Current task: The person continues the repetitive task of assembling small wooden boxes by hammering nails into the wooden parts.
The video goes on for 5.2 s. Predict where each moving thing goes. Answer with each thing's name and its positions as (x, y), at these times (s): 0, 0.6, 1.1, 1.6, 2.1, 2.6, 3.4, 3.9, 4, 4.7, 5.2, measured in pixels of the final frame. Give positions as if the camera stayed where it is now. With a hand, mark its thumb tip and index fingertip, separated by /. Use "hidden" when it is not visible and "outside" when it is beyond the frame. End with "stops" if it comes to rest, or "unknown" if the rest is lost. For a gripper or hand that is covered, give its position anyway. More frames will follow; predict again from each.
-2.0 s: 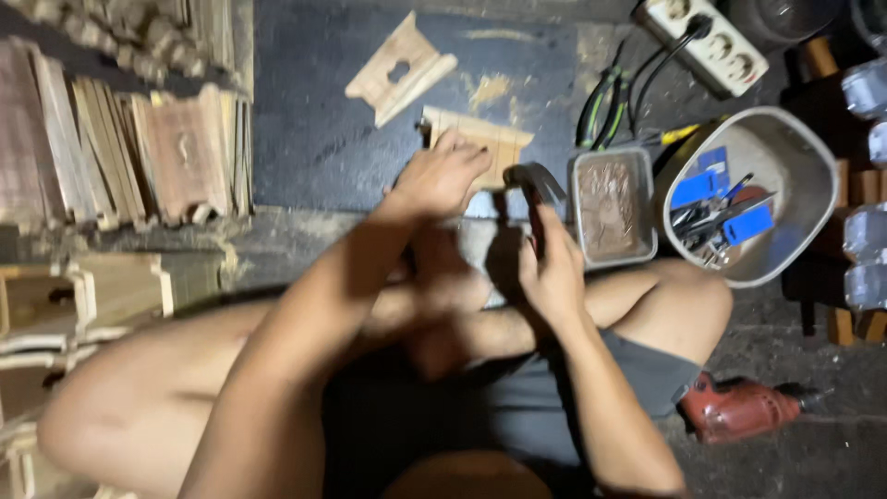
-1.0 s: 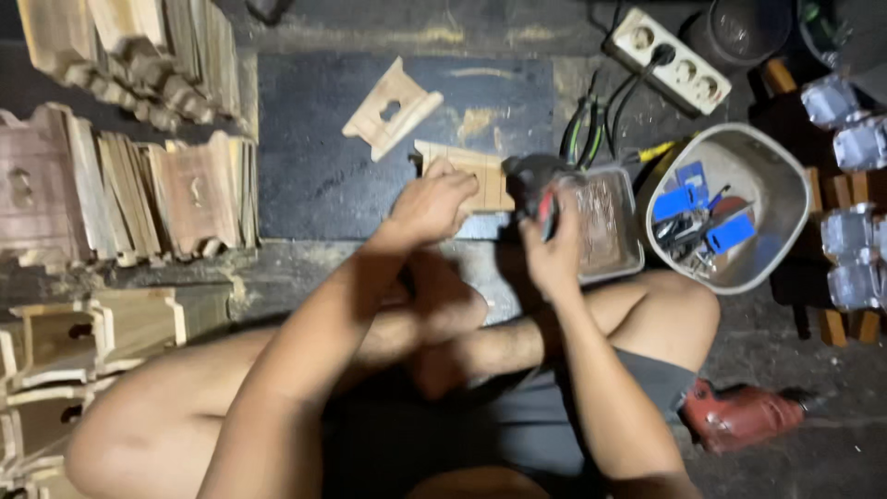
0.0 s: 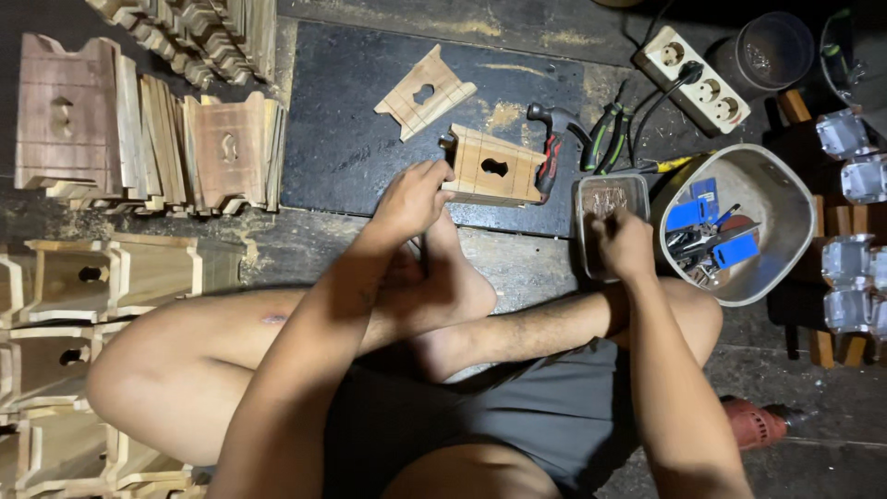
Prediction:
claw hammer with red and black handle: (550, 146) (550, 146) (550, 146) (550, 146) (559, 136) (583, 136) (519, 213) (504, 210) (537, 218) (500, 222) (533, 208)
left hand: (450, 194)/(449, 180) (456, 199)/(442, 196) (455, 199)/(442, 195) (456, 200)/(441, 195) (456, 197)/(440, 196) (456, 194)/(437, 197) (451, 195)/(436, 199) (456, 201)/(442, 202) (449, 191)/(446, 185) (449, 196)/(435, 197) (451, 196)/(436, 197)
right hand: (600, 223)/(604, 220) (476, 188)/(478, 189) (476, 186)/(481, 190) (465, 188)/(473, 192) (544, 138)/(566, 130) (557, 154)/(566, 150) (513, 242)/(516, 227) (493, 240)/(502, 208) (511, 234)/(530, 225) (486, 251)/(492, 250) (513, 235)/(524, 232)

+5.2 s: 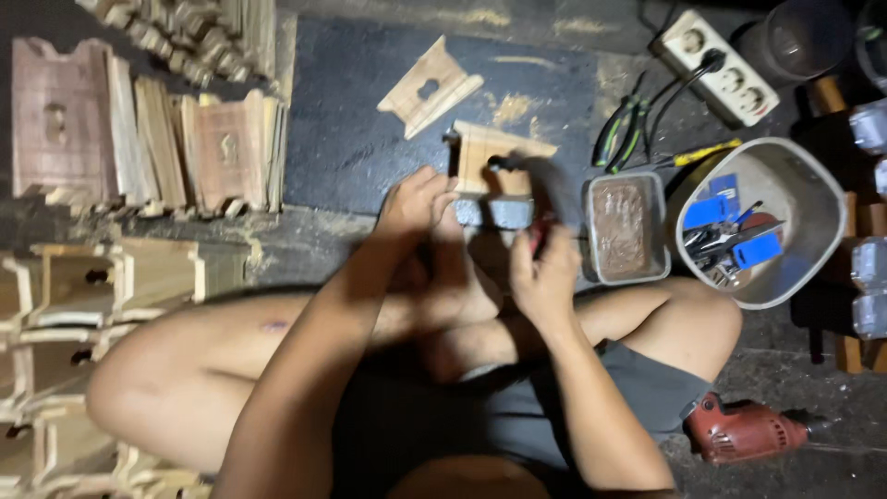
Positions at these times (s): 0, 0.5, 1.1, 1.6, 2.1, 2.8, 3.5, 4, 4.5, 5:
claw hammer with red and black handle: (545, 208) (524, 202) (576, 131) (568, 135) stops
left hand: (460, 195)/(444, 195) (462, 193)/(449, 194) (499, 169)/(484, 153) (497, 179)/(486, 146) (487, 173)/(473, 146) (495, 180)/(486, 149) stops
right hand: (524, 236)/(535, 233) (513, 236)/(518, 227) (573, 131)/(581, 119) (608, 234)/(612, 234) (615, 224)/(619, 227) (521, 180)/(533, 166) (524, 187)/(526, 168) (517, 186)/(530, 158) (514, 186)/(512, 169) (523, 184)/(528, 176)

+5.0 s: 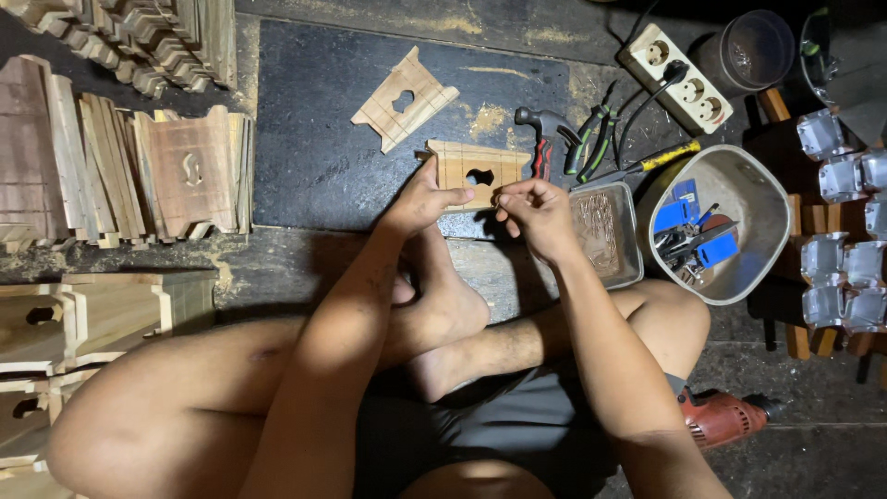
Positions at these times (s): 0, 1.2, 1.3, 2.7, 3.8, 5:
claw hammer with red and black handle: (542, 144) (542, 144) (542, 144) (559, 216) (517, 220) (556, 139)
left hand: (479, 196)/(466, 164) (462, 192)/(446, 161) (468, 192)/(453, 158) (469, 192)/(457, 163) (471, 194)/(460, 163) (468, 220)/(468, 139)
right hand: (501, 199)/(507, 191) (484, 207)/(481, 209) (484, 206)/(481, 206) (542, 250)/(558, 210) (509, 255)/(516, 211) (547, 135)/(566, 119)

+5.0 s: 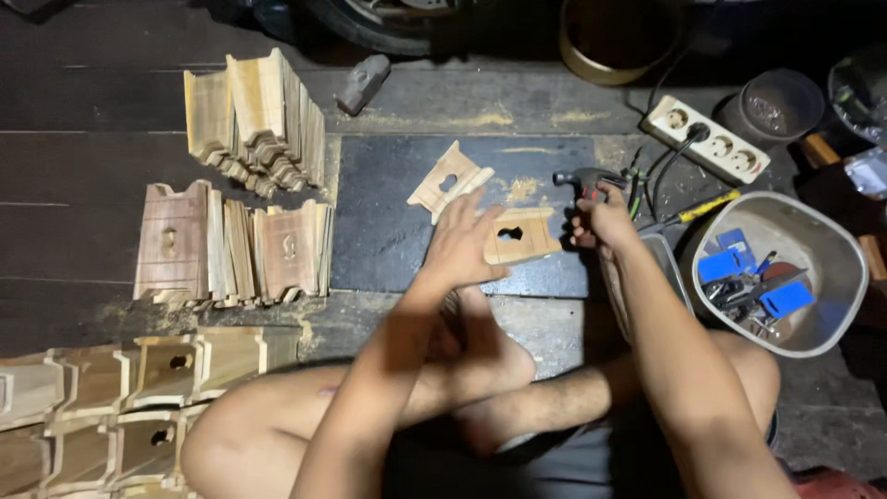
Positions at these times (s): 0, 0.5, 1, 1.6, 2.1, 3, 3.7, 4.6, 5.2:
partly assembled wooden box: (513, 236) (523, 247) (518, 259) (508, 248) (542, 261) (535, 260) (520, 255) (523, 250) (528, 253)
wooden panel with keyhole cutout: (449, 182) (449, 182) (452, 179) (477, 171) (557, 201) (535, 248) (523, 245) stops
left hand: (508, 277)/(503, 209) (518, 229)/(506, 238) (470, 197)/(461, 193) (524, 208)/(445, 130) (544, 286)/(514, 187) (523, 285)/(537, 223) (516, 283)/(538, 221) (524, 276)/(534, 220) (525, 280)/(538, 221)
right hand: (580, 199)/(598, 184) (539, 279)/(535, 238) (517, 246)/(524, 243) (501, 258)/(532, 194) (600, 213)/(605, 199) (583, 218)/(587, 209) (617, 302)/(620, 293) (632, 283)/(631, 275) (591, 269)/(597, 269)

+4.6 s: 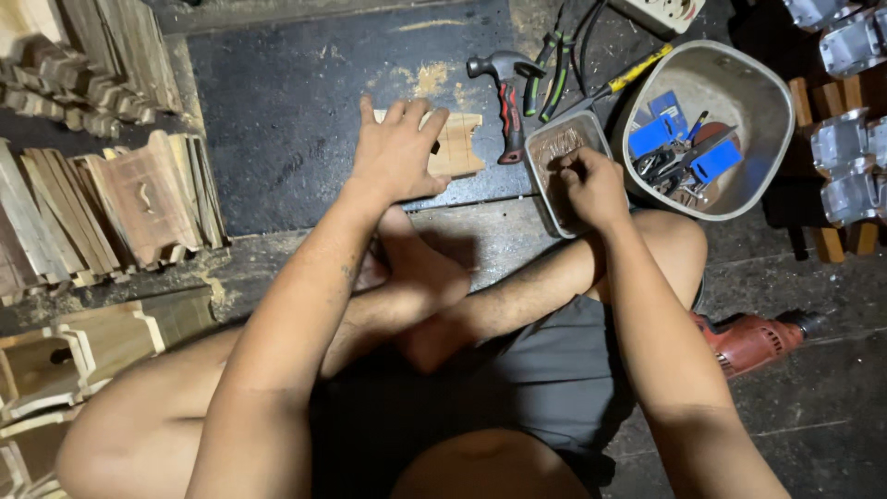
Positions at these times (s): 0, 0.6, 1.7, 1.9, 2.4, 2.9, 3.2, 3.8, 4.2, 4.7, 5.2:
claw hammer with red and black handle: (507, 101) (507, 101) (507, 101) (507, 101) (504, 96) (525, 173) (512, 193) (501, 194) (535, 201) (510, 190) (491, 201)
right hand: (563, 171)/(560, 162) (514, 163)/(520, 162) (467, 170)/(475, 177) (467, 179)/(468, 178) (505, 120)/(518, 86) (517, 215)/(553, 162) (508, 235)/(526, 197) (498, 229)/(508, 189) (516, 238)/(538, 211) (505, 235)/(509, 214) (496, 233)/(494, 198)

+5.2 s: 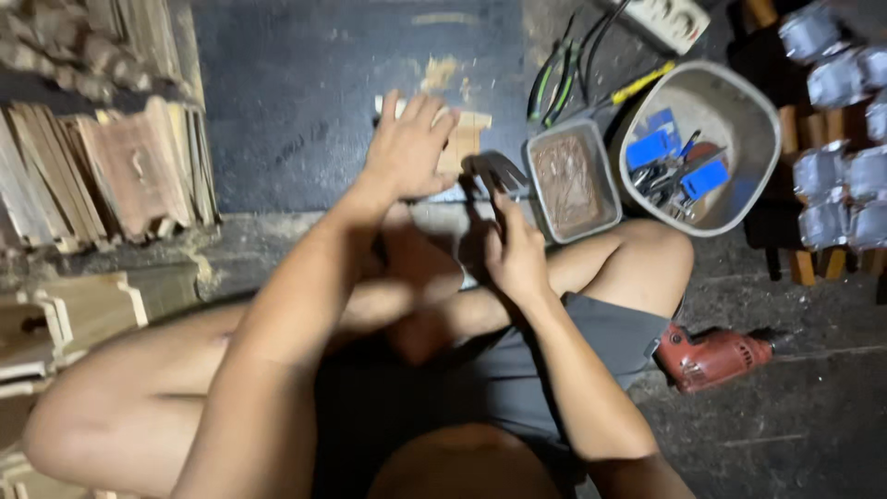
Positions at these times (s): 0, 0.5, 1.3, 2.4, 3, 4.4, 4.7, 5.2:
claw hammer with red and black handle: (496, 197) (540, 139) (494, 107) (494, 107) (494, 107) hidden hidden hidden
partly assembled wooden box: (443, 144) (442, 149) (438, 118) (443, 148) (444, 140) (453, 143) (451, 145) (441, 144)
wooden panel with keyhole cutout: (441, 136) (439, 140) (435, 105) (437, 132) (438, 127) (447, 130) (445, 131) (438, 132)
left hand: (451, 179)/(453, 111) (433, 176)/(474, 106) (418, 172)/(423, 115) (396, 180)/(406, 110) (392, 178)/(399, 111) (408, 181)/(414, 120) stops
right hand: (497, 230)/(498, 195) (517, 161)/(536, 125) (555, 200)/(554, 191) (509, 180)/(500, 144) (508, 192)/(506, 133) (485, 185)/(488, 149) (489, 189)/(498, 170) (439, 157)/(434, 138)

